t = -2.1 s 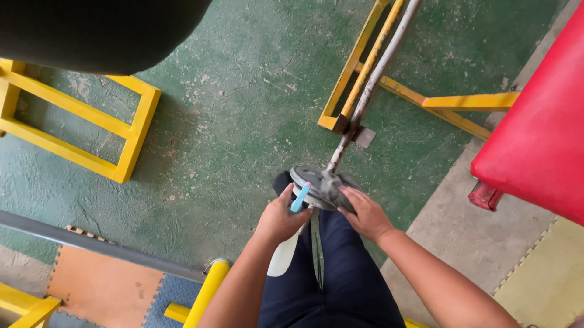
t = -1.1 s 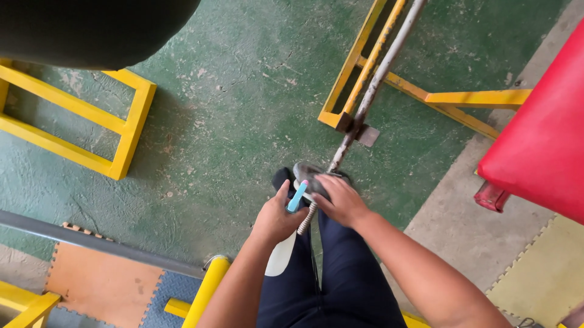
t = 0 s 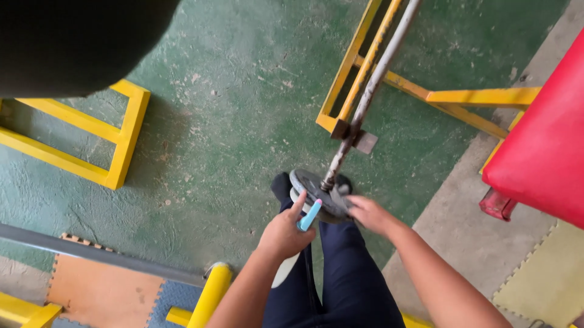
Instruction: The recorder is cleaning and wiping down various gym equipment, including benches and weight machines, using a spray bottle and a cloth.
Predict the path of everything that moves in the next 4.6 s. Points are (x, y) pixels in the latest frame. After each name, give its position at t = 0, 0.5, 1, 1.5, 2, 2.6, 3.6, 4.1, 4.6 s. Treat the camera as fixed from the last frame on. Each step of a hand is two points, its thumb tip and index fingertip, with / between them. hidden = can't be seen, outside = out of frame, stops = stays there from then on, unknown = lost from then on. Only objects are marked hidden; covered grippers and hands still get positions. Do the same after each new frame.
white spray bottle with blue trigger head: (288, 259) (261, 273) (262, 279) (286, 270) (255, 227) (251, 198) (264, 150) (263, 121) (268, 107)
gray cleaning cloth: (341, 198) (275, 177) (302, 189) (383, 204) (307, 153) (308, 177) (335, 111) (319, 97) (324, 87)
left hand: (312, 232)/(303, 190) (283, 243)/(272, 208) (286, 261)/(289, 244) (312, 244)/(303, 235) (290, 208)/(289, 193) (288, 191)/(285, 183) (300, 136)/(298, 128) (300, 109)/(302, 98) (307, 97)/(311, 84)
right hand: (351, 211)/(345, 198) (276, 182)/(279, 178) (312, 217)/(304, 205) (385, 206)/(393, 194) (309, 167)/(312, 152) (314, 191)/(308, 181) (314, 130)/(327, 115) (306, 115)/(320, 99) (315, 98)/(324, 89)

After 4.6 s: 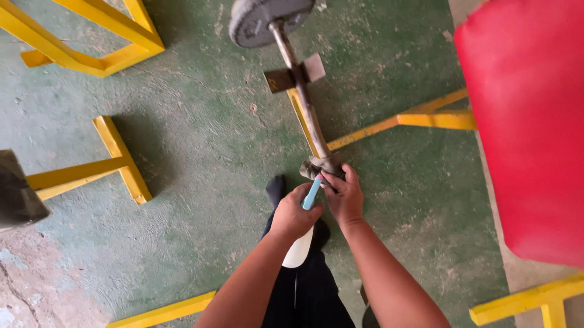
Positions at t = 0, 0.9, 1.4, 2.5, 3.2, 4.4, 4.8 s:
white spray bottle with blue trigger head: (299, 241) (289, 225) (287, 211) (276, 138) (276, 127) (283, 120) (260, 132)
gray cleaning cloth: (323, 169) (325, 164) (325, 160) (329, 40) (296, 7) (339, 14) (339, 19)
left hand: (320, 205)/(312, 185) (309, 188)/(302, 176) (308, 171)/(299, 163) (297, 88)/(262, 52) (292, 87)/(262, 51) (293, 83)/(267, 38) (264, 94)/(238, 60)
right hand: (324, 183)/(325, 172) (329, 180)/(328, 164) (329, 180)/(322, 167) (328, 56)/(331, 38) (305, 40)/(299, 23) (347, 8)/(345, 15) (344, 20)/(345, 18)

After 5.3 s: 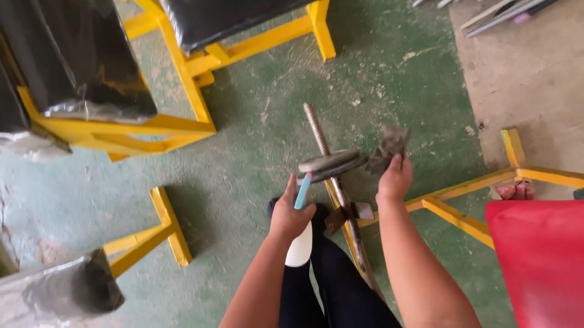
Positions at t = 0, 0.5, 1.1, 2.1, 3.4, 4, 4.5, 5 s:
white spray bottle with blue trigger head: (300, 241) (266, 232) (222, 204) (249, 206) (207, 183) (158, 178) (162, 220) (174, 190)
gray cleaning cloth: (389, 150) (324, 181) (297, 185) (342, 172) (336, 72) (141, 50) (107, 33) (119, 89)
left hand: (310, 204)/(291, 173) (290, 207)/(285, 169) (259, 199)/(278, 161) (285, 196)/(297, 165) (219, 139)/(201, 113) (152, 127)/(141, 124) (154, 175)/(146, 171) (144, 153)/(125, 155)
right hand: (388, 153)/(383, 152) (330, 189)/(328, 182) (276, 186)/(280, 185) (341, 174)/(340, 170) (354, 54)/(326, 52) (152, 69)/(148, 49) (126, 57)/(111, 36) (143, 86)/(120, 95)

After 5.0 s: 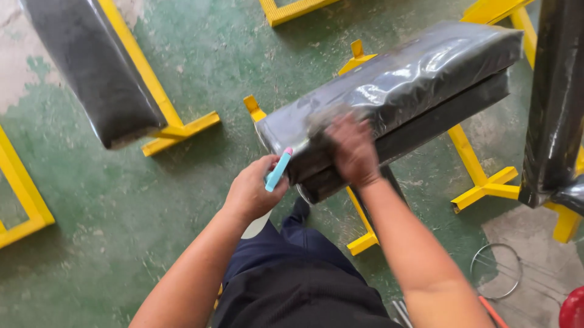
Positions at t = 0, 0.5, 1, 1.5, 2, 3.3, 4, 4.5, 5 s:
white spray bottle with blue trigger head: (259, 216) (267, 231) (257, 229) (280, 211) (329, 201) (380, 155) (397, 143) (398, 146) (382, 151)
gray cleaning cloth: (333, 125) (283, 138) (372, 76) (370, 71) (359, 105) (475, 42) (503, 41) (492, 15) (423, 56)
left hand: (286, 182)/(280, 161) (281, 186)/(264, 172) (280, 188)/(274, 174) (314, 171)/(306, 156) (357, 159)/(340, 153) (422, 121)/(404, 116) (443, 111)/(422, 105) (442, 110)/(421, 105) (425, 116)/(405, 112)
right hand: (339, 143)/(329, 128) (289, 172)/(275, 157) (356, 94)/(366, 68) (374, 92)/(372, 69) (355, 134)/(352, 116) (452, 74)/(467, 48) (494, 54)/(512, 39) (487, 35)/(496, 20) (427, 84)/(424, 61)

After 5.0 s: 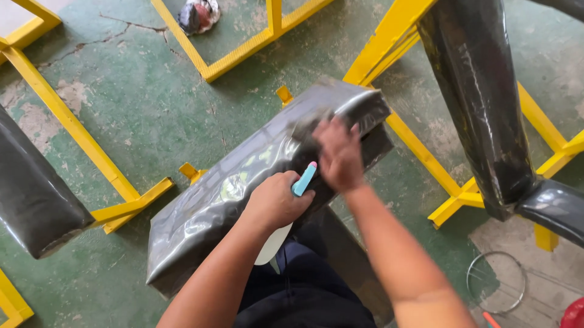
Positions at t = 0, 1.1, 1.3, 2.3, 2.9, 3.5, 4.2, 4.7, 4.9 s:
white spray bottle with blue trigger head: (277, 235) outside outside outside (257, 303) (272, 284) (257, 283) (233, 272) (212, 265)
gray cleaning cloth: (313, 128) (254, 233) (245, 233) (316, 173) (368, 144) (340, 172) (313, 204) (323, 175) (290, 210)
left hand: (313, 195)/(299, 188) (230, 289)/(219, 284) (228, 292)/(219, 283) (229, 297)/(221, 284) (298, 265)/(287, 252) (313, 246)/(297, 238) (305, 250)/(287, 239) (291, 245)/(272, 234) (277, 247)/(267, 232)
right hand: (324, 151)/(315, 133) (246, 267)/(235, 256) (269, 246)/(252, 242) (308, 197)/(307, 186) (367, 166)/(369, 153) (349, 187)/(343, 177) (329, 212)/(324, 201) (317, 197)/(321, 186) (268, 239)/(274, 224)

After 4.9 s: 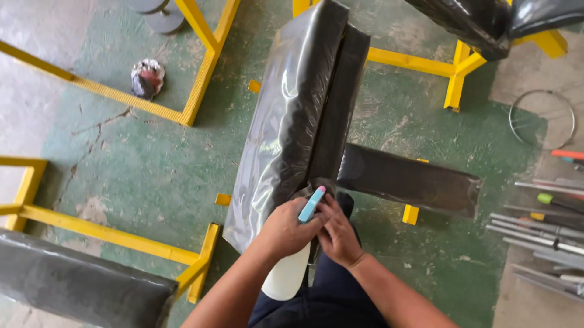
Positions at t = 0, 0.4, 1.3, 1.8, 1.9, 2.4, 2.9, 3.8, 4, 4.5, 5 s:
white spray bottle with blue trigger head: (288, 265) (281, 277) (293, 284) (293, 273) (292, 277) (298, 273) (309, 257) (318, 209) (326, 197) (355, 163) (373, 152)
gray cleaning cloth: (319, 188) (350, 115) (321, 186) (326, 191) (323, 206) (327, 188) (331, 153) (335, 140) (344, 118) (354, 85) (351, 90)
left hand: (327, 216)/(313, 213) (319, 234)/(304, 232) (322, 243)/(306, 233) (319, 240)/(307, 231) (319, 241)/(308, 230) (324, 238)/(314, 222) (335, 217)/(323, 211) (357, 169)/(327, 176) (360, 156)/(332, 165) (379, 118)/(350, 134) (387, 108)/(363, 125)
right hand: (319, 222)/(315, 206) (341, 130)/(346, 121) (316, 208)/(319, 191) (322, 200)/(317, 194) (318, 218)/(318, 210) (325, 195)/(320, 188) (328, 160)/(321, 156) (329, 156)/(329, 151) (340, 128)/(335, 127) (349, 98)/(345, 95) (349, 105)/(348, 98)

